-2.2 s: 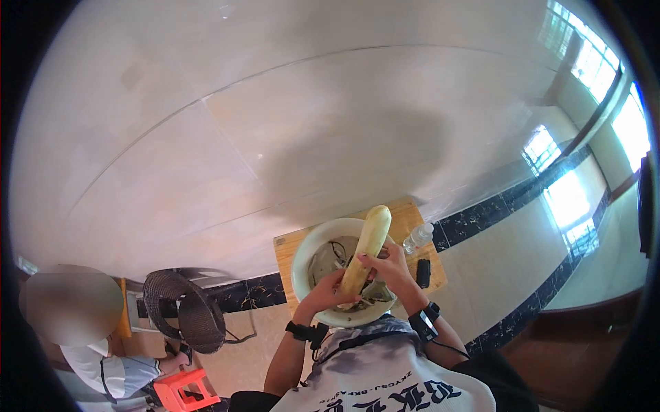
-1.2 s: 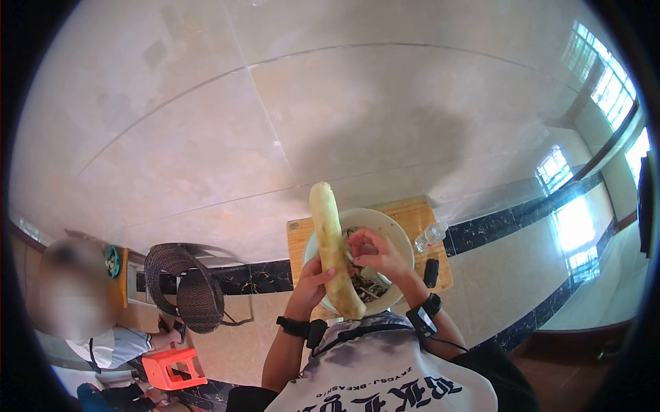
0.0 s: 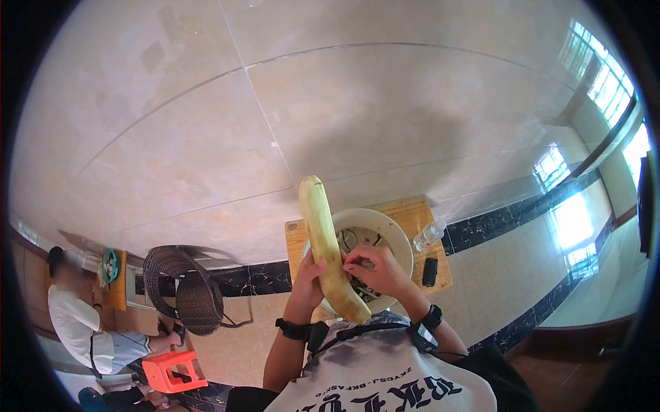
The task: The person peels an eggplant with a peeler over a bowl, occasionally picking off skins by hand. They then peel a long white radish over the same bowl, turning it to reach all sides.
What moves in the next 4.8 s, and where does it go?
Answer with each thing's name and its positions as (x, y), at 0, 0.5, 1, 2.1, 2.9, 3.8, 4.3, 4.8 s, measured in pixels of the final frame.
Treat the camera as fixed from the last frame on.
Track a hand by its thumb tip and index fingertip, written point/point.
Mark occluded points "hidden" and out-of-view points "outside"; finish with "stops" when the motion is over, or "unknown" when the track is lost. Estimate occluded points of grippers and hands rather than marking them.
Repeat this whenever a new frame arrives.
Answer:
long pale peeled eggplant: (326, 253) (318, 256) (323, 260) (301, 267) (291, 273) (316, 263) (323, 263) (324, 262)
green peeler with translucent handle: (361, 278) (349, 264) (354, 256) (330, 259) (318, 264) (348, 245) (362, 235) (366, 234)
left hand: (325, 261)/(331, 242) (329, 271)/(329, 249) (334, 278)/(341, 239) (312, 285)/(312, 258) (303, 291)/(302, 264) (326, 280)/(326, 253) (333, 288)/(334, 258) (337, 285)/(337, 256)
right hand: (348, 268)/(348, 264) (356, 256)/(351, 254) (375, 225)/(371, 227) (381, 247)/(382, 250) (381, 265)/(383, 263) (350, 253)/(345, 247) (364, 238)/(361, 234) (369, 235)/(364, 230)

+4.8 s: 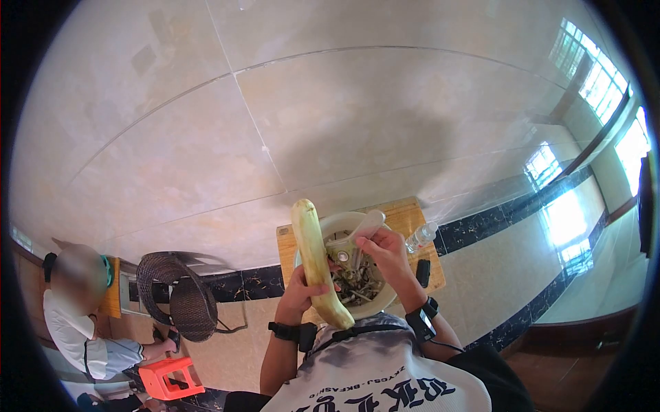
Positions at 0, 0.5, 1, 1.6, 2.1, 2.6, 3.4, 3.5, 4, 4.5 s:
right hand: (360, 239)/(355, 234) (353, 247)/(355, 243) (360, 241)/(360, 238) (365, 239)/(363, 234) (366, 241)/(364, 234) (357, 248)/(358, 240) (350, 250)/(355, 241) stops

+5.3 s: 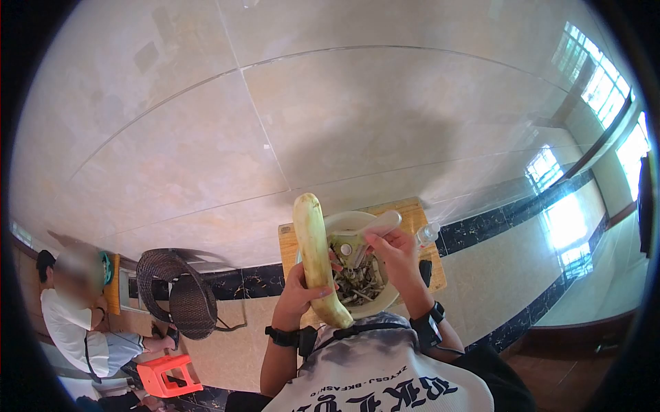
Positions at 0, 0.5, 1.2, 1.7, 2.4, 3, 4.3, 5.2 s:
green peeler with translucent handle: (364, 236) (366, 236) (390, 259) (393, 262) (389, 253) (390, 249) (361, 253) (357, 256)
left hand: (332, 292)/(331, 255) (330, 292)/(329, 254) (324, 293)/(321, 254) (323, 295)/(320, 258) (326, 295)/(323, 269) (326, 286)/(323, 269) (338, 275)/(326, 252) (333, 273)/(328, 259)
right hand: (369, 236)/(367, 233) (374, 235)/(371, 230) (385, 255)/(389, 251) (388, 258)/(392, 255) (393, 244)/(394, 243) (390, 240)/(391, 244) (378, 223)/(375, 226) (362, 238)/(359, 237)

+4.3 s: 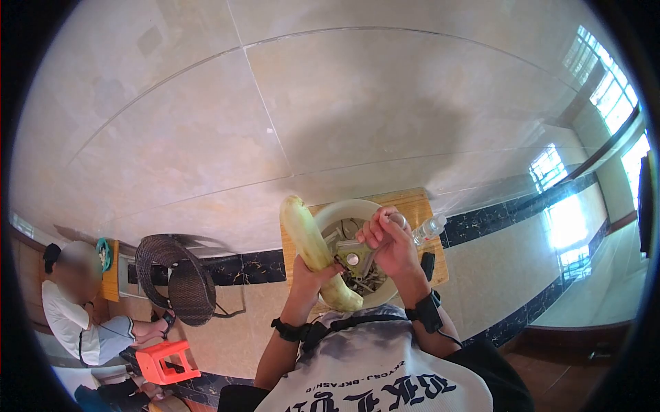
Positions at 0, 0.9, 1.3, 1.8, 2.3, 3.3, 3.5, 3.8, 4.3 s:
green peeler with translucent handle: (366, 246) (362, 250) (364, 248) (365, 249) (364, 250) (354, 259) (356, 255) (363, 251) (365, 252)
right hand: (385, 215)/(382, 218) (368, 230)/(365, 230) (373, 224)/(371, 224) (380, 220)/(378, 221) (379, 222)/(377, 223) (355, 243)/(352, 241) (365, 233)/(362, 233) (382, 223)/(380, 224) (383, 222)/(381, 224)

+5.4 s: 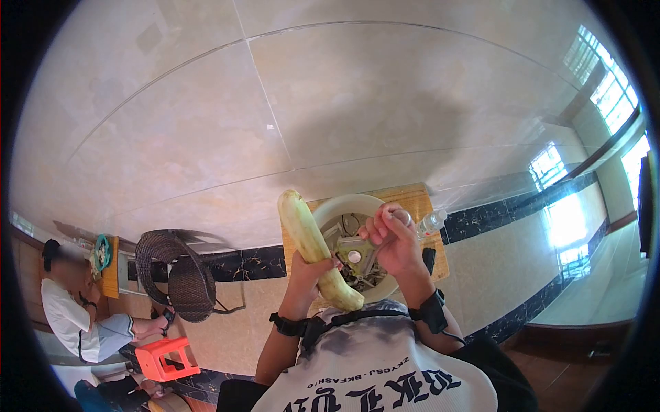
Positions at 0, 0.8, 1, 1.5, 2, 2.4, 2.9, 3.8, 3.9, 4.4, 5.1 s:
right hand: (388, 212)/(385, 216) (384, 215)/(382, 215) (382, 215)/(381, 216) (387, 212)/(384, 215) (377, 221)/(375, 220) (366, 233)/(365, 231) (382, 218)/(380, 220) (385, 216)/(383, 219) stops

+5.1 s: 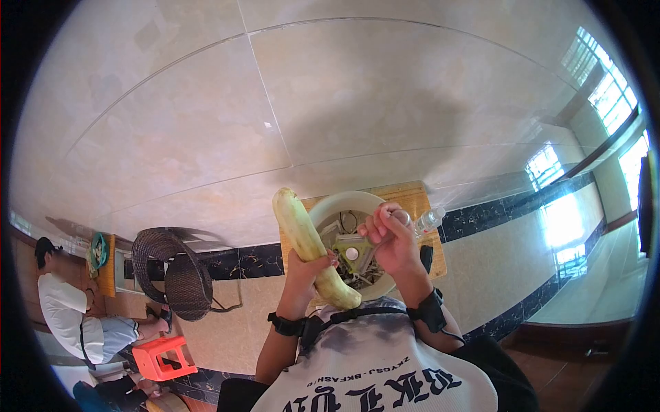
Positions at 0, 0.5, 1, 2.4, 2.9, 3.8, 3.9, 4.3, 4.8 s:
long pale peeled eggplant: (310, 251) (307, 250) (311, 249) (359, 235) (379, 229) (309, 228) (307, 236) (315, 243) (322, 242)
green peeler with translucent handle: (365, 241) (386, 241) (367, 244) (393, 229) (408, 233) (411, 245) (408, 246) (370, 262) (371, 249)
left hand: (331, 259)/(327, 249) (328, 254)/(326, 244) (328, 259)/(328, 244) (340, 294)/(340, 254) (323, 274)/(318, 247) (262, 225)/(285, 200) (258, 219)/(291, 196) (287, 223)/(316, 207) (299, 222)/(326, 205)
right hand: (386, 210)/(384, 214) (371, 220)/(371, 222) (352, 238)/(352, 233) (377, 212)/(373, 195) (442, 204)/(424, 178) (394, 255)/(384, 228) (389, 252)/(379, 229) (348, 275)/(343, 257) (346, 251)/(347, 247)

